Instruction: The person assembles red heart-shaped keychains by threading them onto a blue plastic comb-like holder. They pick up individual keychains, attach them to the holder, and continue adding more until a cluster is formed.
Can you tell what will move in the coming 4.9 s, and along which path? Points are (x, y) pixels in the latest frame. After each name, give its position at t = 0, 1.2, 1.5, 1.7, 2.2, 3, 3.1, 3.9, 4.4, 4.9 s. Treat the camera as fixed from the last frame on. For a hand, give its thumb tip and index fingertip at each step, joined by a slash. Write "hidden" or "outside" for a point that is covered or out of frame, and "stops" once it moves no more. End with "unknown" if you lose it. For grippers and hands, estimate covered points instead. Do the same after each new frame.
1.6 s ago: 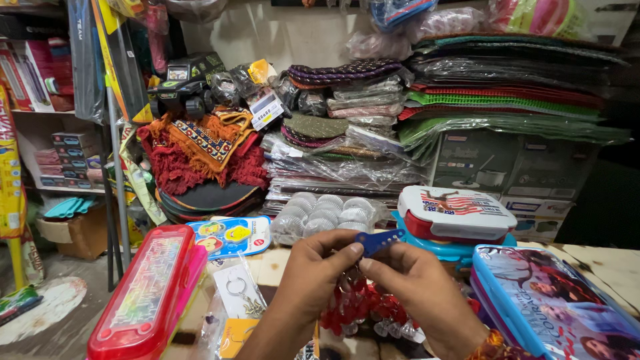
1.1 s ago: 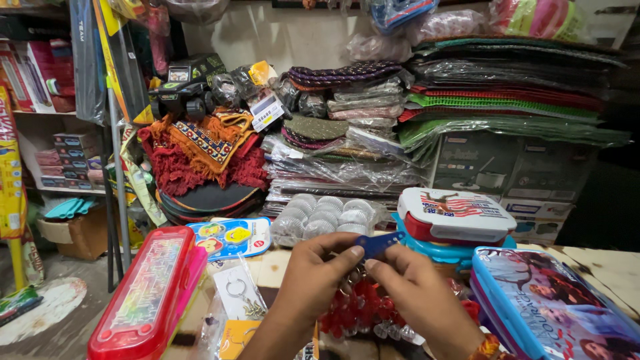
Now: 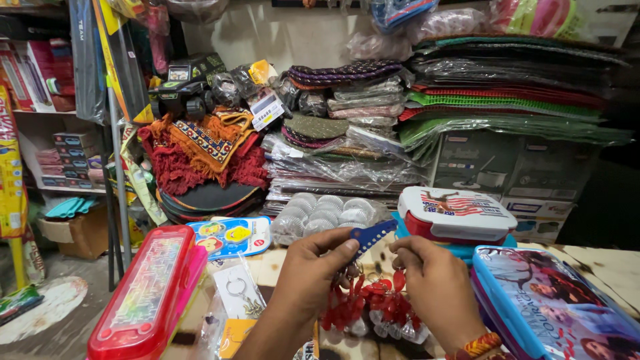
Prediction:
blue plastic comb-like keychain holder: (369, 236) (377, 243) (376, 238) (376, 235) (374, 231) (368, 219) (371, 222) (370, 224) (372, 222) (365, 215)
bunch of red heart keychains: (368, 301) (365, 305) (366, 303) (366, 302) (357, 309) (371, 298) (375, 301) (363, 305) (377, 300) (376, 309)
left hand: (354, 244)/(360, 233) (360, 248)/(367, 237) (360, 246)/(365, 234) (359, 243)/(366, 233) (357, 244)/(360, 234) (355, 237)/(362, 236) (358, 237)/(363, 237) (362, 247)/(367, 242) (364, 244)/(371, 244) (359, 248)/(364, 239)
right hand: (403, 250)/(397, 248) (382, 259)/(369, 269) (390, 258)/(391, 247) (377, 254)/(370, 250) (367, 271)/(365, 262) (376, 255)/(365, 265) (387, 253)/(395, 256) (365, 264)/(359, 259) (383, 253)/(366, 260) (385, 250)/(387, 239)

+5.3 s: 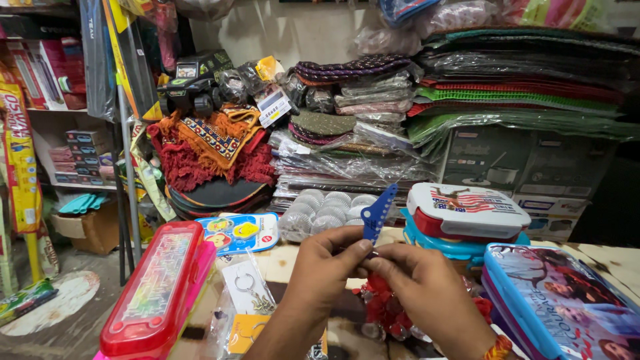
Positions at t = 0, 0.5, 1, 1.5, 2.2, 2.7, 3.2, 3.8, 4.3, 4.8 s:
blue plastic comb-like keychain holder: (376, 215) (376, 209) (378, 231) (382, 250) (375, 240) (372, 247) (362, 253) (378, 254) (372, 254) (370, 249)
left hand: (367, 244)/(373, 233) (368, 240)/(371, 226) (357, 243)/(362, 241) (363, 256)/(369, 255) (369, 265)/(366, 230) (370, 250)/(375, 249) (350, 228)/(364, 250) (365, 235)/(383, 251) (375, 256)/(379, 268) (357, 241)/(359, 259)
right hand: (378, 268)/(369, 260) (385, 252)/(373, 266) (388, 253)/(379, 260) (395, 252)/(389, 241) (370, 255)/(378, 231) (390, 253)/(391, 240) (383, 257)/(379, 260) (399, 244)/(391, 251) (390, 252)/(385, 258) (412, 246)/(416, 250)

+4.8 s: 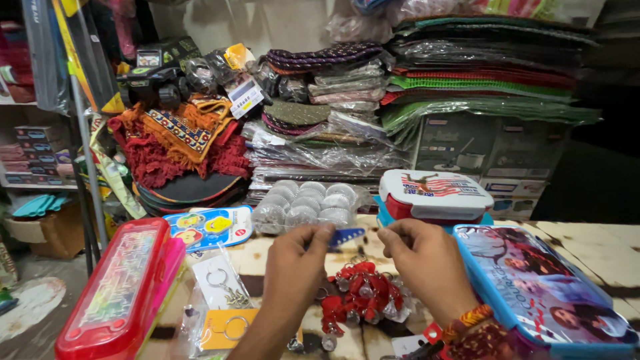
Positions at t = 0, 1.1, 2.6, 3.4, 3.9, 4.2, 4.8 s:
blue plastic comb-like keychain holder: (343, 236) (354, 232) (338, 242) (347, 242) (345, 246) (342, 247) (342, 252)
red heart keychain: hidden (380, 255) (376, 265) (378, 262) (378, 263) (375, 262) (367, 267)
left hand: (329, 229)/(332, 247) (338, 230)/(348, 249) (358, 245)/(360, 241) (350, 242)/(353, 240) (356, 246)/(358, 252) (359, 244)/(356, 257) (345, 239)/(345, 253)
right hand: (383, 231)/(387, 235) (390, 225)/(383, 240) (371, 238)/(365, 250) (373, 238)/(363, 240) (372, 240)/(369, 245) (372, 241)/(367, 249) (366, 245)/(371, 243)

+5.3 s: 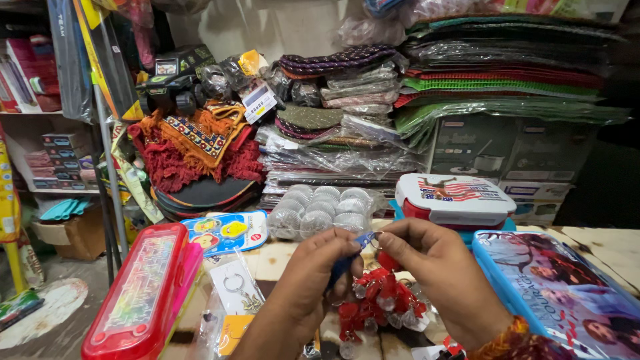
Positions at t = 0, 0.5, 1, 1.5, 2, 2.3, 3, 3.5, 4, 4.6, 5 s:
blue plastic comb-like keychain holder: (347, 256) (346, 238) (343, 243) (344, 243) (335, 241) (356, 238) (346, 254) (351, 238) (350, 235) (349, 245) (347, 250)
red heart keychain: (387, 260) (362, 265) (363, 267) (360, 269) (349, 271) hidden hidden hidden hidden (358, 269) (359, 271)
red heart keychain: hidden hidden (375, 283) (376, 279) (379, 265) (380, 244) (376, 241) (380, 254) (377, 278) stops
left hand: (353, 243)/(354, 243) (350, 242)/(356, 239) (347, 246)/(355, 248) (346, 245)/(352, 244) (336, 247)/(336, 223) (358, 254)/(371, 253) (372, 257)/(375, 248) (363, 258)/(363, 240) (356, 248)/(365, 241) (350, 252)/(355, 257) (350, 251)/(353, 251)
right hand: (386, 237)/(377, 242) (387, 264)/(390, 254) (381, 292)/(381, 273) (385, 295)/(382, 267) (396, 260)/(385, 251) (411, 243)/(394, 215) (405, 239)/(396, 212) (366, 256)/(365, 245) (382, 253)/(371, 249) (389, 254)/(379, 255) (394, 246)/(382, 247)

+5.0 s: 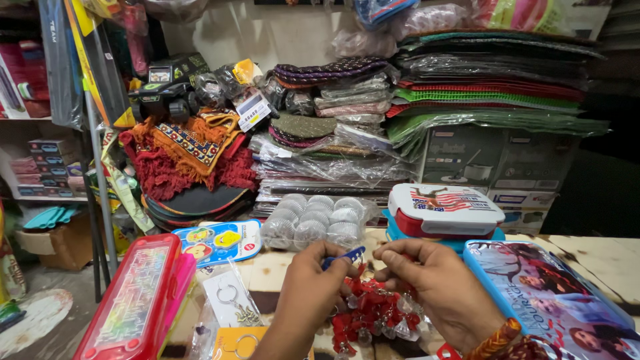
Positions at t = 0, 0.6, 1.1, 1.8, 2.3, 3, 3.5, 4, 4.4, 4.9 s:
blue plastic comb-like keychain holder: (343, 258) (346, 258) (347, 255) (344, 253) (339, 251) (348, 256) (346, 259) (354, 266) (345, 271) (348, 270)
left hand: (346, 260)/(349, 260) (348, 262)/(349, 251) (349, 259)/(350, 247) (352, 251)/(355, 252) (351, 255)/(351, 253) (350, 257)/(354, 256) (356, 260)/(358, 261) (350, 254)/(363, 265) (345, 255)/(359, 257) (350, 253)/(361, 258)
right hand: (388, 255)/(377, 255) (373, 272)/(367, 264) (376, 261)/(368, 248) (374, 258)/(366, 258) (368, 270)/(362, 261) (371, 261)/(374, 264) (373, 260)/(369, 256) (371, 256)/(375, 254) stops

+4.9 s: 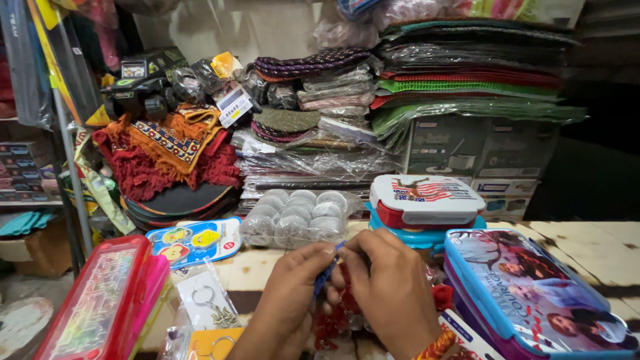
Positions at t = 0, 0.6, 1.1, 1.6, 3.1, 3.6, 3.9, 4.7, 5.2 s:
blue plastic comb-like keychain holder: (327, 268) (311, 237) (314, 242) (322, 245) (319, 243) (321, 242) (336, 254) (338, 251) (342, 253)
red heart keychain: (344, 274) (337, 255) (335, 257) (340, 266) (337, 264) (337, 263) hidden hidden hidden
red heart keychain: hidden hidden hidden hidden (349, 293) (356, 278) (355, 273) (358, 278) (356, 282)
left hand: (329, 250)/(341, 255) (321, 241)/(323, 229) (319, 250)/(326, 234) (317, 248)/(322, 247) (316, 244)/(322, 244) (317, 243)/(322, 246) (326, 247)/(331, 255) (324, 251)/(328, 254) (334, 250)/(335, 262)
right hand: (346, 253)/(351, 251) (363, 247)/(361, 243) (351, 304)/(349, 288) (352, 299)/(356, 285) (355, 308)/(349, 284) (355, 266)/(348, 254) (359, 256)/(354, 252) (354, 252)/(359, 258) (352, 255)/(359, 261)

